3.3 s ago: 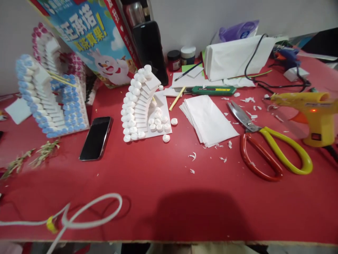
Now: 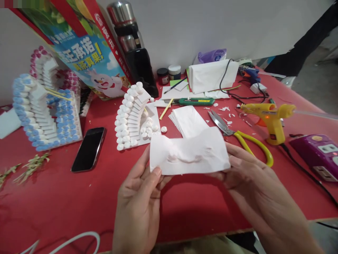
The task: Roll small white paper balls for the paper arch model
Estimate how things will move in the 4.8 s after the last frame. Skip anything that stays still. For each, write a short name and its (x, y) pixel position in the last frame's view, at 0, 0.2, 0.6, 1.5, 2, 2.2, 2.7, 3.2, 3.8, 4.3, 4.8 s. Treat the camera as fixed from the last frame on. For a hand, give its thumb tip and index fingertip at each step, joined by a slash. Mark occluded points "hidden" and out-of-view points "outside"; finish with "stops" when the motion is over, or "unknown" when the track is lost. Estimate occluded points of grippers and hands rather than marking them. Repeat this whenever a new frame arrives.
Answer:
creased white tissue: (189, 154) (191, 159) (198, 155) (179, 99) (169, 96) stops
white tissue sheet: (191, 121) (191, 121) (191, 121) (191, 121) (191, 121) (191, 121) (188, 124) (197, 122) (187, 134) (199, 167) (195, 193)
left hand: (160, 164)/(151, 145) (164, 167)/(153, 148) (196, 200)/(211, 174) (160, 125)/(158, 137) (160, 133)/(164, 131) (163, 135)/(168, 133) (167, 139)/(172, 136) (165, 139)/(172, 136) (160, 127)/(167, 128) (180, 143)/(176, 141) (181, 159)/(183, 162)
right hand: (226, 157)/(220, 145) (211, 163)/(206, 150) (209, 174)/(202, 155) (187, 101)/(190, 107) (188, 118)/(192, 117) (194, 136)/(197, 128) (199, 137)/(198, 137) (207, 114)/(212, 114) (202, 116)/(201, 117) (174, 139)/(187, 140) (183, 126)/(188, 128)

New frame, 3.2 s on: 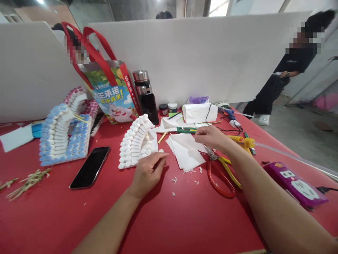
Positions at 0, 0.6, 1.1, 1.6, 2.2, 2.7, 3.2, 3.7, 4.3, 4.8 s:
white tissue sheet: (189, 147) (179, 154) (188, 183) (184, 206) (172, 200) (172, 208) (174, 207) (176, 209) (177, 194) (178, 174)
left hand: (164, 159)/(169, 157) (161, 149)/(166, 150) (175, 163)/(172, 162) (175, 177)/(177, 181) (165, 172)/(171, 167) (167, 159)/(168, 172) (166, 159)/(168, 172) (166, 162)/(169, 171) (165, 152)/(168, 157) (166, 155)/(165, 152)
right hand: (197, 141)/(200, 141) (190, 143)/(190, 143) (171, 159)/(181, 161) (178, 149)/(181, 151) (175, 154)/(176, 156) (168, 165)/(166, 168) (169, 161)/(166, 165) (170, 160)/(167, 163) (167, 159)/(172, 162) (171, 155)/(176, 159)

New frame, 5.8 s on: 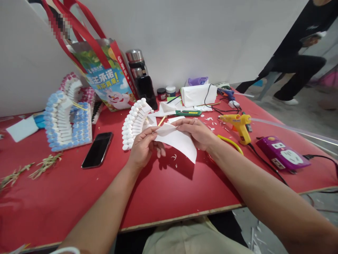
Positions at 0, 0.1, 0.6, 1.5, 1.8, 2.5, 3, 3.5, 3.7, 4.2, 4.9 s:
white tissue sheet: (178, 141) (179, 142) (180, 148) (181, 147) (181, 144) (181, 146) (184, 149) (184, 150) (184, 145) (181, 143) (192, 158)
left hand: (158, 134)/(163, 129) (158, 134)/(164, 129) (162, 132)/(169, 140) (170, 140)/(170, 139) (162, 139)/(167, 134) (167, 141)/(169, 145) (168, 142)/(170, 139) (168, 141)/(171, 137) (167, 141)/(169, 135) (156, 143)/(167, 134) (170, 144)/(172, 144)
right hand: (176, 129)/(173, 126) (176, 129)/(173, 128) (178, 136)/(169, 135) (172, 139)/(176, 138) (175, 136)/(173, 132) (178, 138)/(174, 137) (178, 140)/(177, 140) (175, 143)/(171, 140) (177, 139)/(170, 135) (180, 139)/(171, 137) (169, 142)/(165, 151)

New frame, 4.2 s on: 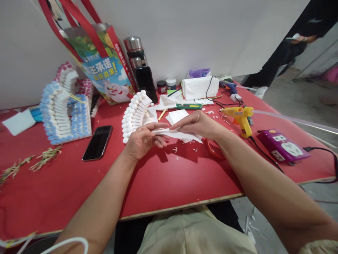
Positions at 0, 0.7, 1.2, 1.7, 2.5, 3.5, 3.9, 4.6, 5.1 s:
white tissue sheet: (182, 135) (193, 149) (196, 146) (197, 146) (198, 144) (201, 146) stops
left hand: (157, 135)/(167, 127) (171, 136)/(172, 136) (172, 136)/(173, 136) (169, 135)/(172, 136) (170, 134)/(168, 137) (174, 136)/(170, 145) (169, 138)/(169, 144) (166, 138)/(170, 139) (168, 131)/(170, 141)
right hand: (180, 131)/(171, 129) (170, 134)/(166, 143) (170, 136)/(173, 142) (171, 132)/(177, 134) (170, 133)/(177, 136) (173, 138)/(176, 138) (172, 138)/(178, 142) (174, 135)/(179, 138) (172, 135)/(174, 139)

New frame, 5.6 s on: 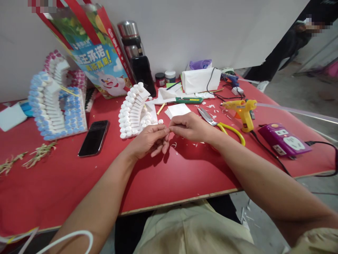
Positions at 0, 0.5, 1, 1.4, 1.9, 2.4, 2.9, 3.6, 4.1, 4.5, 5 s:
white tissue sheet: (200, 143) (200, 144) (199, 146) (198, 147) (196, 149) (185, 146) (175, 151) (176, 149) (171, 150) (179, 140) (182, 142)
left hand: (172, 131)/(167, 140) (170, 133)/(166, 141) (165, 125)/(168, 137) (167, 129)/(166, 137) (167, 132)/(164, 139) (166, 130)/(163, 137) (162, 131)/(163, 134) (170, 126)/(174, 128) (168, 127)/(172, 127) (165, 123)/(168, 124) (165, 126)/(170, 130)
right hand: (171, 129)/(173, 134) (172, 131)/(178, 134) (172, 126)/(176, 130) (170, 128)/(172, 133) (171, 129)/(180, 132) (168, 129)/(173, 130) (166, 127)/(173, 131) (170, 126)/(174, 130) (166, 125)/(174, 129) (167, 119)/(168, 126) (166, 126)/(171, 126)

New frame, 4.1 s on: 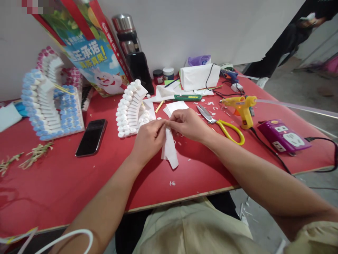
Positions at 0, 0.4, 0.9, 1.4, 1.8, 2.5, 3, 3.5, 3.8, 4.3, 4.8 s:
white tissue sheet: (170, 148) (178, 138) (181, 141) (181, 140) (182, 141) (171, 145) (175, 142) (175, 139) (177, 135) stops
left hand: (166, 125)/(171, 125) (163, 121)/(167, 122) (163, 124)/(168, 128) (165, 123)/(168, 125) (166, 122)/(167, 126) (165, 125)/(167, 127) (168, 123)/(170, 122) (166, 120)/(169, 119) (164, 120)/(166, 118) (165, 120)/(167, 119) (164, 122)/(164, 120)
right hand: (165, 124)/(172, 127) (165, 117)/(166, 124) (165, 124)/(170, 124) (167, 123)/(170, 122) (170, 122)/(171, 123) (168, 122)/(171, 125) (168, 124)/(170, 126) (166, 113)/(167, 119) (166, 119)/(168, 119) (164, 121)/(168, 125) (164, 121)/(166, 125)

